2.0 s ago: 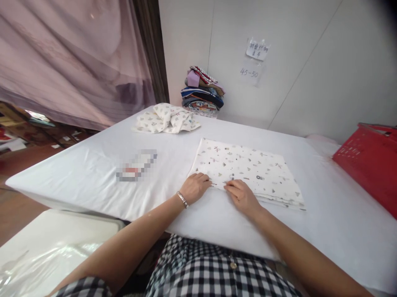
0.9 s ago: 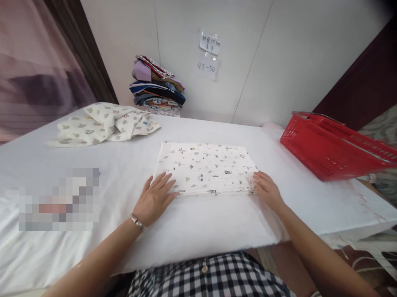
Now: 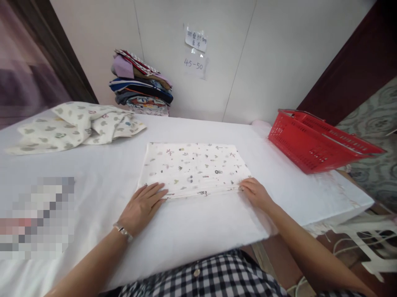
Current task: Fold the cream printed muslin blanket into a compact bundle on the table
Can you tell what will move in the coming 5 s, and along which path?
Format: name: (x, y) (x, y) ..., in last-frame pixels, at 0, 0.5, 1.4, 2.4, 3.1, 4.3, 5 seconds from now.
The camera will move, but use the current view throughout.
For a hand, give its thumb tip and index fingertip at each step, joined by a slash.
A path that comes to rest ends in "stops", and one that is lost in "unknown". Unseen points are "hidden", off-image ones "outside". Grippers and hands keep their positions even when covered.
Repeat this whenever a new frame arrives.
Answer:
right hand: (245, 186)/(240, 185) (255, 176)/(254, 181) (252, 179)/(257, 184) (249, 184)/(256, 187) (251, 186)/(257, 187) (252, 183)/(255, 181) (251, 187)/(255, 184)

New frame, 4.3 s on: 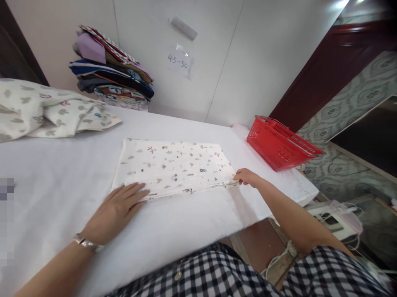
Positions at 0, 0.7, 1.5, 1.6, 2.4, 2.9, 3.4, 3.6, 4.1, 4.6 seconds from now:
folded cream printed muslin blanket: (176, 167) (177, 167) (182, 167) (185, 170) (185, 172) (188, 173) (187, 177) stops
left hand: (144, 205)/(148, 192) (144, 205)/(149, 192) (142, 204)/(148, 193) (141, 204)/(147, 194) (113, 196)/(107, 211) (103, 212)/(115, 203) (110, 208)/(114, 209) (119, 209)/(114, 215) (111, 213)/(111, 214) (108, 214)/(111, 214)
right hand: (233, 180)/(236, 179) (233, 184)/(236, 182) (232, 182)/(234, 181) (232, 182)/(234, 181) (215, 187)/(213, 176) (187, 190)/(184, 180) (123, 200)/(123, 196) (125, 199)/(126, 197) (124, 202)/(122, 201) (122, 209)/(115, 211)

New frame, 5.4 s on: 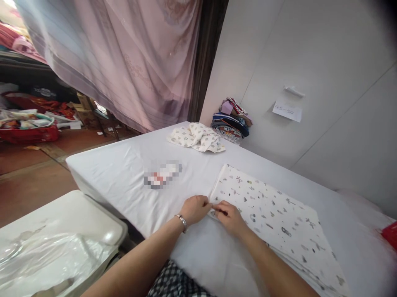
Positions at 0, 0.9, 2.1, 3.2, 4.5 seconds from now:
folded cream printed muslin blanket: (272, 220) (254, 201) (260, 198) (266, 207) (266, 207)
left hand: (210, 205)/(206, 211) (209, 208)/(205, 213) (224, 164)/(226, 164) (239, 181)/(234, 171) (243, 208)/(243, 199)
right hand: (218, 211)/(213, 210) (233, 177)/(235, 170) (232, 179)/(230, 175) (260, 187)/(260, 181) (294, 239)/(288, 225)

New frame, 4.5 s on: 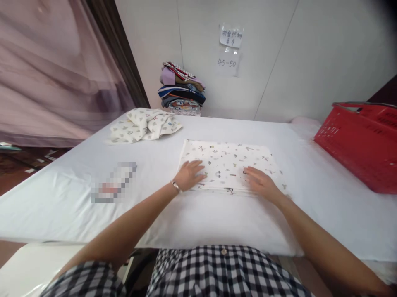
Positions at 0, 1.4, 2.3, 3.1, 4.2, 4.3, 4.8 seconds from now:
left hand: (205, 176)/(205, 167) (198, 185)/(205, 189) (206, 185)/(207, 185) (205, 185)/(207, 185) (206, 186)/(206, 188) (205, 187)/(207, 188) (208, 190)/(208, 187)
right hand: (248, 179)/(245, 170) (242, 190)/(236, 193) (239, 190)/(233, 190) stops

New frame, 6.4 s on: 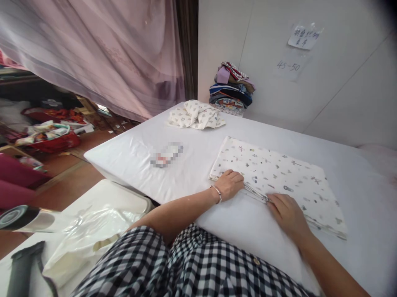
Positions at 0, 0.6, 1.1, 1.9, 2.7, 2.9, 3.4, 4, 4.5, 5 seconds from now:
folded cream printed muslin blanket: (273, 177) (273, 177) (273, 178) (272, 177) (262, 170) (259, 168) stops
left hand: (243, 186)/(241, 187) (243, 187)/(239, 187) (234, 183)/(238, 183) (210, 170)/(217, 171) (229, 185)/(230, 170) stops
right hand: (269, 204)/(265, 196) (260, 200)/(257, 193) (253, 192)/(249, 190) (240, 189)/(234, 185) (289, 212)/(281, 200) (335, 233)/(326, 220) (351, 227)/(344, 229) (345, 228)/(338, 224) (337, 226)/(339, 227) (344, 225)/(346, 223)

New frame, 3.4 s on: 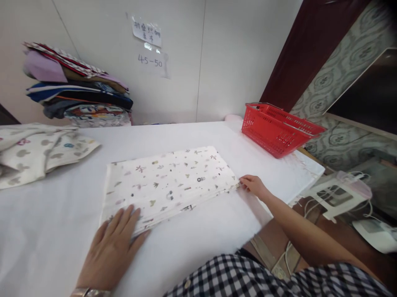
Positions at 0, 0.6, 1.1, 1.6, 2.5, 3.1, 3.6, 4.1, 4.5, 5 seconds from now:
left hand: (145, 236)/(139, 211) (145, 235)/(139, 211) (145, 236)/(139, 212) (145, 235)/(139, 212) (145, 234)/(139, 212) (145, 235)/(139, 213) (145, 235)/(139, 213) (144, 234)/(138, 214) (132, 232)/(134, 222) (128, 230)/(129, 226)
right hand: (241, 179)/(240, 182) (240, 183)/(237, 182) (237, 185)/(238, 185) (238, 183)/(238, 179) (236, 185)/(238, 186) (234, 185)/(236, 185) (237, 182)/(239, 182) (239, 183)/(240, 180) (237, 177)/(238, 180) (238, 180)/(239, 178)

